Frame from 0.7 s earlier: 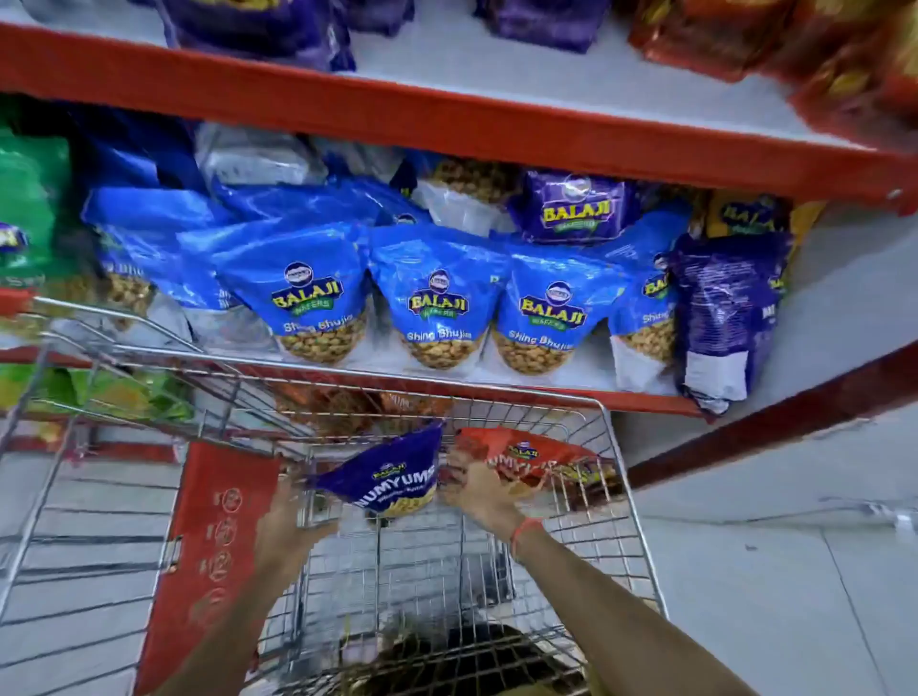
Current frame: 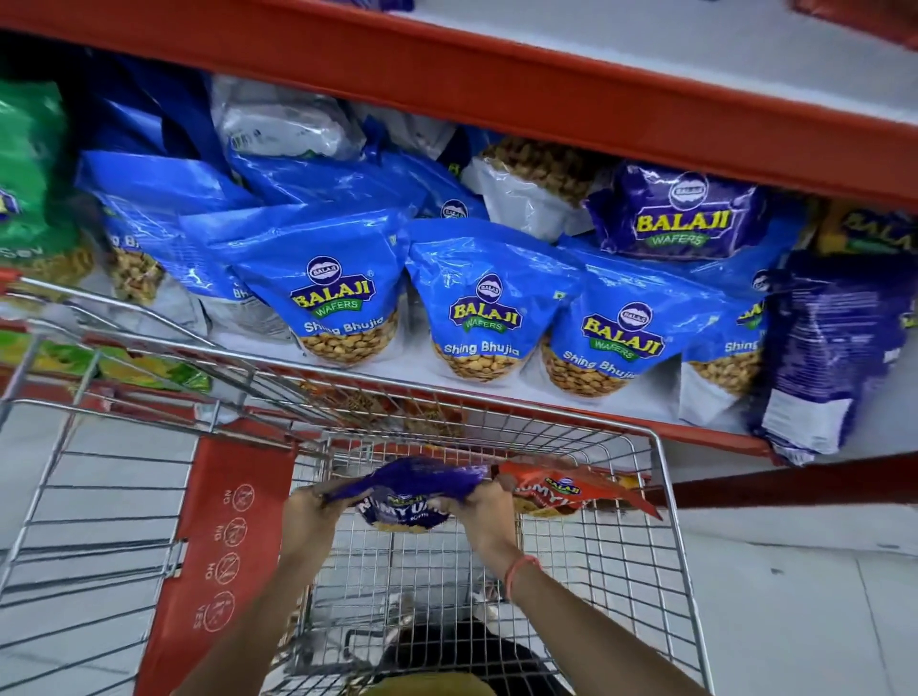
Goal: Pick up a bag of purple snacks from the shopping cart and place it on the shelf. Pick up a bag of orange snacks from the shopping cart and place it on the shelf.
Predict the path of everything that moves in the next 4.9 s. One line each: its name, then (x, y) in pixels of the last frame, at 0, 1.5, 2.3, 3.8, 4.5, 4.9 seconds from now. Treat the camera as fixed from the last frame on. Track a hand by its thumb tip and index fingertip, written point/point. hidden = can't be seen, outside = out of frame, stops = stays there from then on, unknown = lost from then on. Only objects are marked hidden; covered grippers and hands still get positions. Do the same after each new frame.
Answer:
purple Numyums snack bag: (404, 494) outside outside outside stops

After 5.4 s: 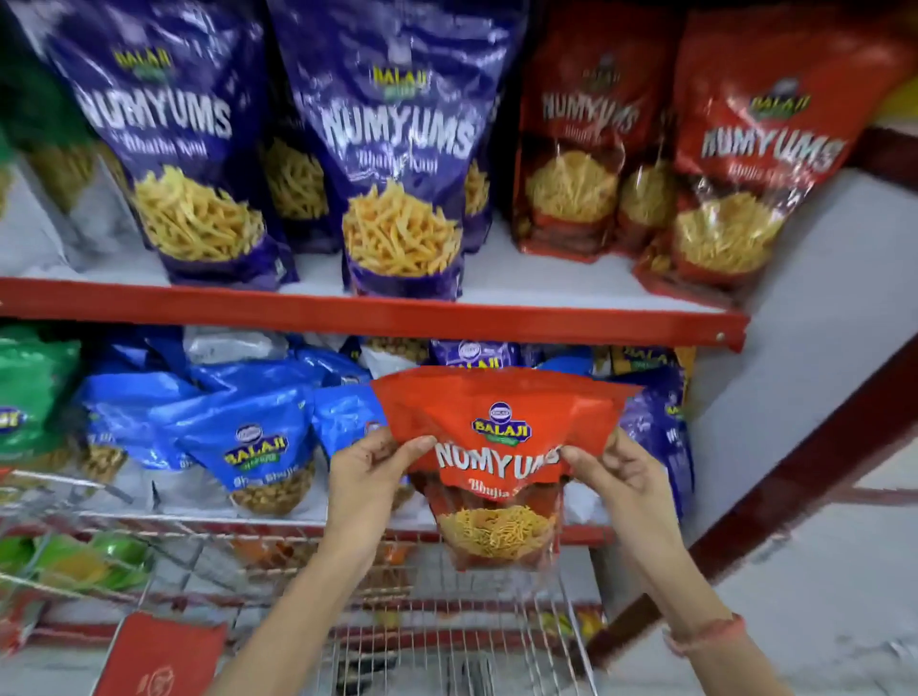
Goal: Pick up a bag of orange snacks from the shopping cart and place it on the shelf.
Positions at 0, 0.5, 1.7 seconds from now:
orange Numyums snack bag: (499, 466) (630, 225) (596, 161)
left hand: (431, 442)/(433, 433) (536, 166)/(546, 173) (491, 174)/(515, 196)
right hand: (564, 454)/(566, 453) (716, 184)/(722, 190) (688, 164)/(629, 198)

